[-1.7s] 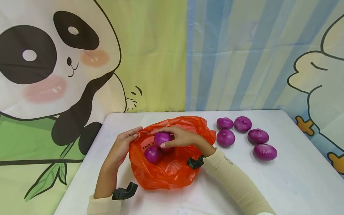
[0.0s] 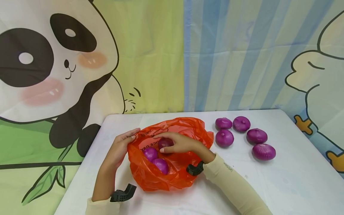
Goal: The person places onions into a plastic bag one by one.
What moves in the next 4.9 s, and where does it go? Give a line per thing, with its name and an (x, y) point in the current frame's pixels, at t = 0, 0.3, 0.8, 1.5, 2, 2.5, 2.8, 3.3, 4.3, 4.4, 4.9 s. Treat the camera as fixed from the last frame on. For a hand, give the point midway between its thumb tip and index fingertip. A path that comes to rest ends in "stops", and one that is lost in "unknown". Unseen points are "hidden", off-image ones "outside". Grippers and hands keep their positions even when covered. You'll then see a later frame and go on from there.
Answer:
right hand: (155, 145) (157, 146) (164, 148) (184, 137) (203, 126) (212, 125) (217, 127) (223, 128) (218, 136) stops

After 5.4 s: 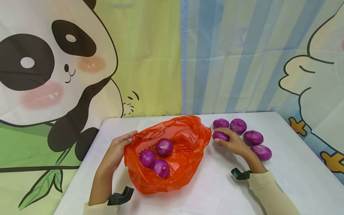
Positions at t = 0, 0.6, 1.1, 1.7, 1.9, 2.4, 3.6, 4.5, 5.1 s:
purple onion: (220, 138) (217, 131) (216, 124) (212, 120) (209, 120) (197, 119) (170, 134) (164, 146) (182, 156)
right hand: (214, 136) (212, 127) (212, 119) (209, 115) (206, 116) (193, 114) (164, 134) (157, 148) (159, 147)

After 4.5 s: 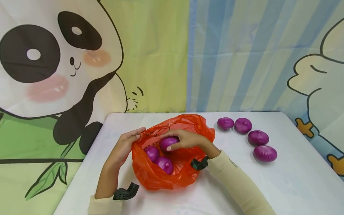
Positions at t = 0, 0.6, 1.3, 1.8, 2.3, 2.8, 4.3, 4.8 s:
purple onion: (169, 144) (189, 155) stops
right hand: (161, 145) (163, 144) (167, 140) (175, 137) (188, 139) (205, 146) (249, 147) (265, 142)

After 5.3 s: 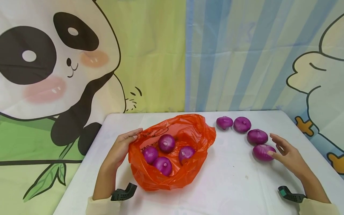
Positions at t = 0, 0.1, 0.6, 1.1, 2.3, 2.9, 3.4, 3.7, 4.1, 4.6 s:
large purple onion: (264, 153) (264, 153) (264, 154) (263, 154) (244, 146) (229, 141) (218, 137) (213, 134) (202, 130) (187, 127)
right hand: (269, 143) (266, 144) (261, 149) (261, 151) (241, 144) (227, 140) (216, 137) (211, 134) (200, 130) (183, 126)

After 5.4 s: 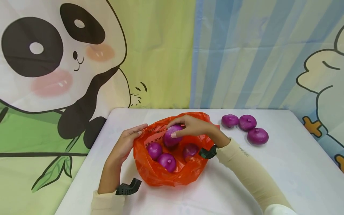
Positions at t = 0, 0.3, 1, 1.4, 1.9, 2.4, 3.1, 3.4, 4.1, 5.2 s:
large purple onion: (174, 135) (170, 139) (174, 148) (175, 154) stops
right hand: (168, 133) (162, 138) (165, 139) (166, 139) (172, 137) (185, 142) (222, 140) (240, 141) (258, 140) (263, 132)

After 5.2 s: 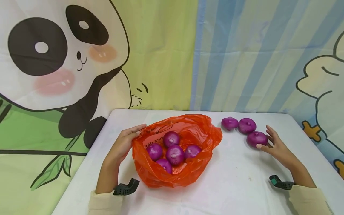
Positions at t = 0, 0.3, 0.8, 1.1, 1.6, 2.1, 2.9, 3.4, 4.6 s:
purple onion: (257, 139) (257, 139) (257, 141) (258, 140) (257, 136) (250, 131) (237, 120) (227, 116) (185, 128)
right hand: (262, 135) (259, 135) (256, 138) (258, 137) (257, 134) (251, 129) (235, 119) (221, 115) (179, 127)

